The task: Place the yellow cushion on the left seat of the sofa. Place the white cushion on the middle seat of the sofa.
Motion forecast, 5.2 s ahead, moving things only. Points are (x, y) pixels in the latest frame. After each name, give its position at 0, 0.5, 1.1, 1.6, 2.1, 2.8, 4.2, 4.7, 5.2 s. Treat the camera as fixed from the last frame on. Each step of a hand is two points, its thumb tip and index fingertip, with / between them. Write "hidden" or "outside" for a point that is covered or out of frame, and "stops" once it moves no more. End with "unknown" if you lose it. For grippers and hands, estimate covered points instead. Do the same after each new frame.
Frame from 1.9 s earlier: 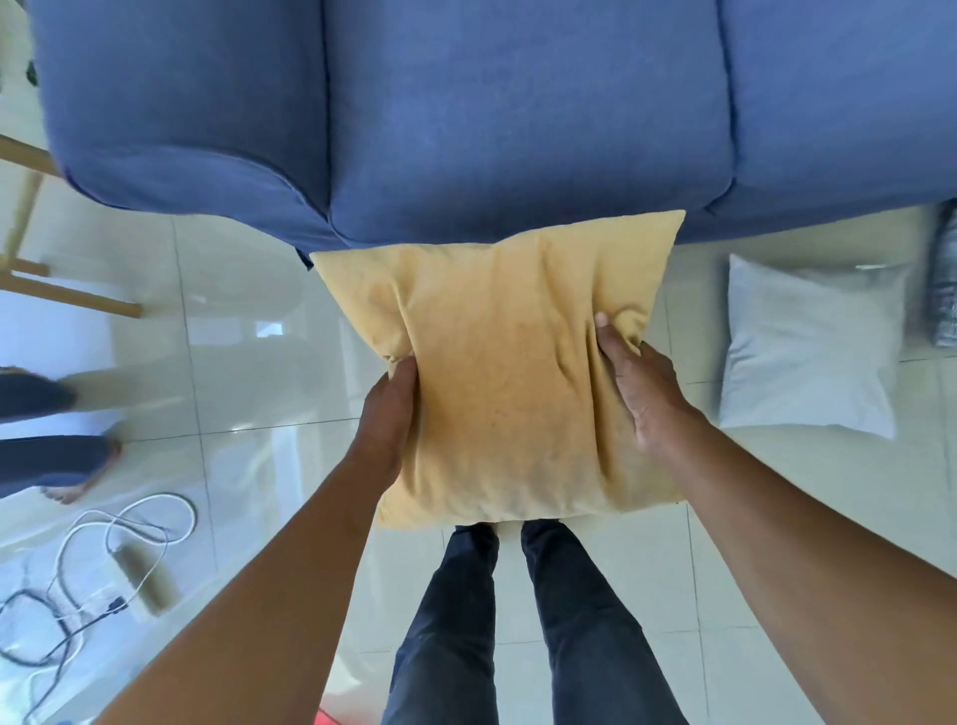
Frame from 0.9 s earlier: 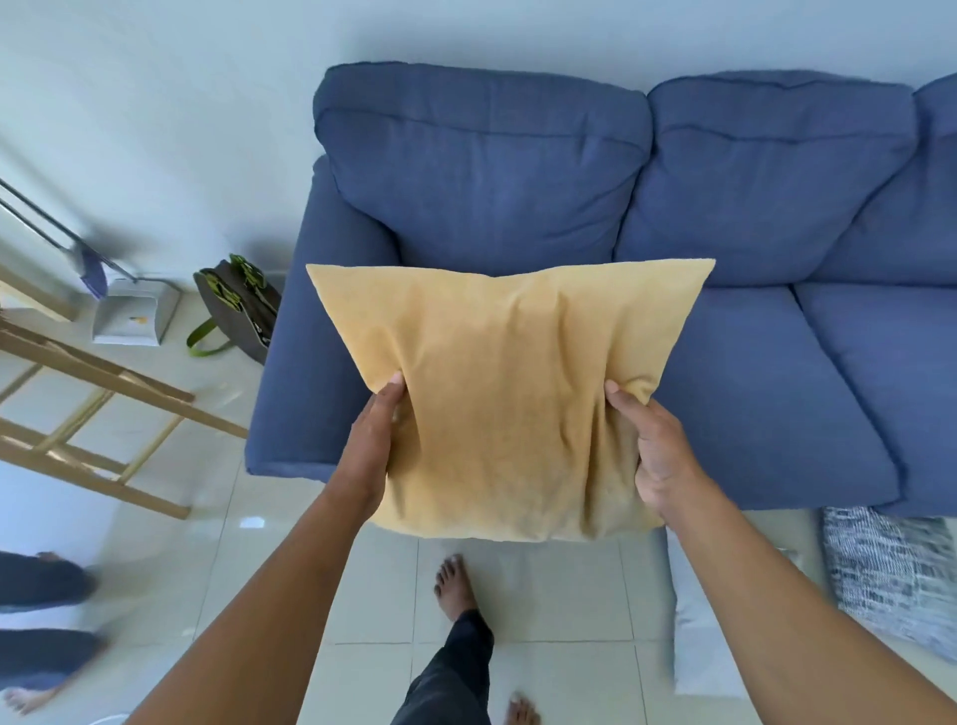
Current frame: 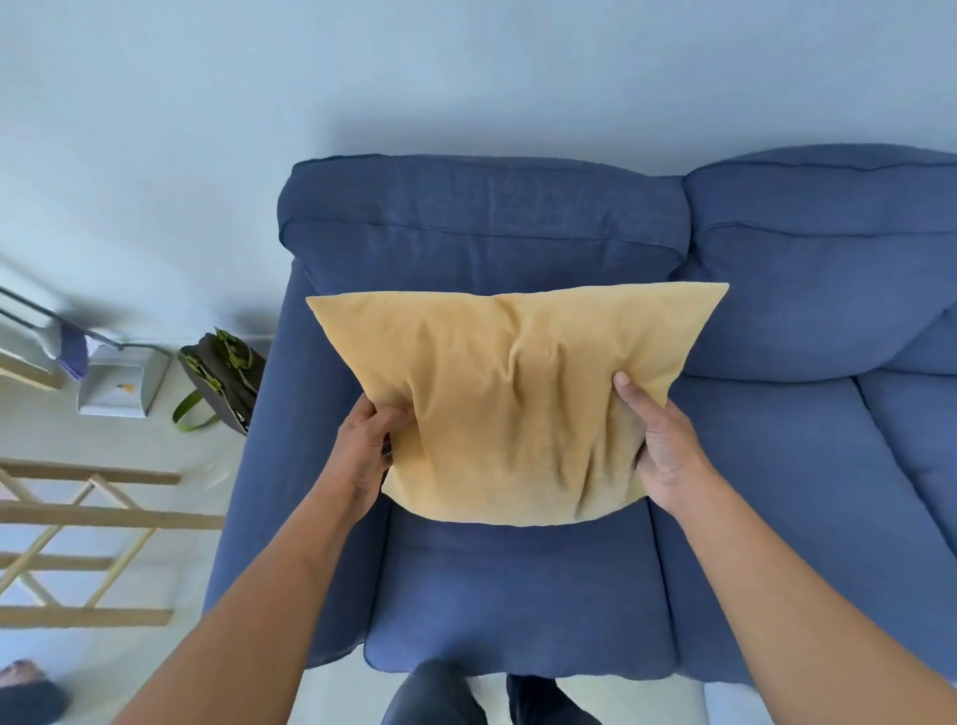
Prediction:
yellow cushion: (516, 401) (515, 375) (511, 375) (507, 368) (490, 360) stops
white cushion: (736, 706) (736, 706) (736, 706) (736, 706) (736, 706) (736, 706) (736, 706) outside outside
left hand: (414, 420)/(414, 389) (430, 367)/(426, 343) (405, 285)/(405, 288) (382, 279)/(389, 297) (461, 359)/(456, 353) (793, 619)/(779, 533) outside/(846, 723) outside/(804, 720) outside
right hand: (614, 373)/(611, 366) (581, 335)/(591, 335) (613, 281)/(618, 289) (629, 282)/(636, 302) (652, 375)/(668, 367) (917, 720)/outside outside unknown

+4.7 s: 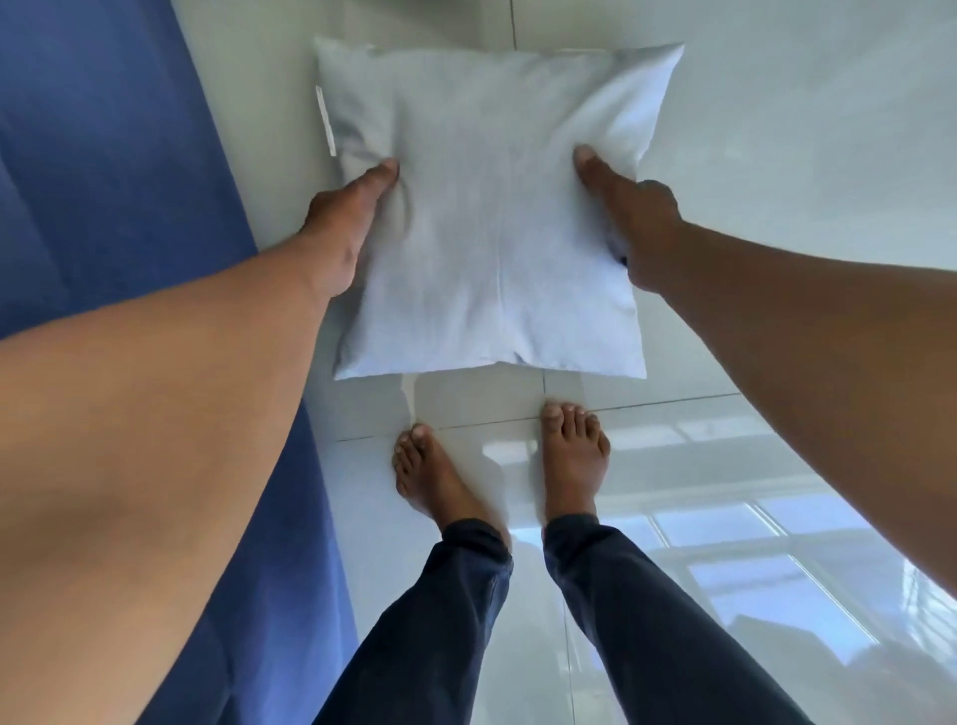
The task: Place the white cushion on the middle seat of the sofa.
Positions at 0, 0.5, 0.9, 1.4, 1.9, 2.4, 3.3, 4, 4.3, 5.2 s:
white cushion: (493, 212) (549, 166) hidden hidden hidden hidden outside outside outside outside
left hand: (399, 159)/(387, 192) (334, 127)/(331, 135) unknown

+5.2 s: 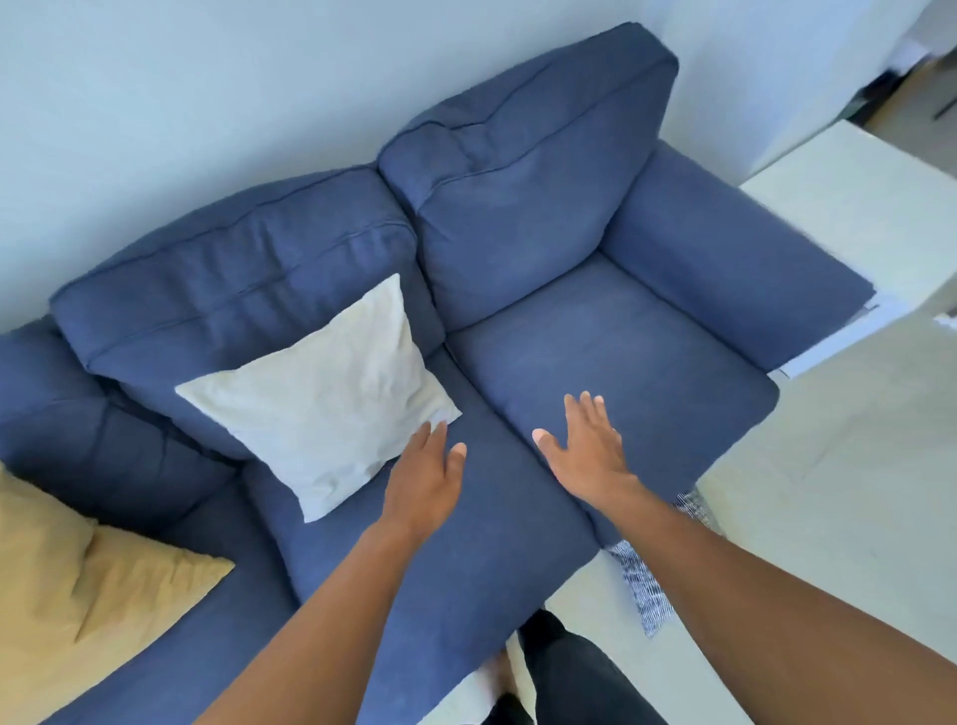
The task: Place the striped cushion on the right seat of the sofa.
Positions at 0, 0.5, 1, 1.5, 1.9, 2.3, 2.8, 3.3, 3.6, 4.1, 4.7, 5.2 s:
black and white striped cushion: (655, 568) (655, 568) (655, 568) (655, 568) (655, 568) (665, 533) (731, 552) (862, 535) (873, 474) (745, 343) (630, 291) (565, 252)
left hand: (456, 444)/(440, 423) (642, 508)/(614, 466) (777, 546)/(745, 497) (784, 522)/(749, 493) (711, 502)/(685, 490) (676, 492)/(646, 484) (743, 510)/(728, 517) (888, 477)/(856, 475) (880, 419)/(841, 416) (722, 298)/(701, 302) (609, 278)/(594, 281) (565, 268)/(541, 266)
right hand: (540, 427)/(573, 394) (747, 539)/(794, 519) (880, 596)/(921, 599) (825, 565)/(847, 572) (743, 549)/(755, 569) (712, 549)/(709, 562) (803, 542)/(793, 558) outside outside (825, 276)/(819, 295) (674, 236)/(672, 231) (619, 229)/(615, 220)

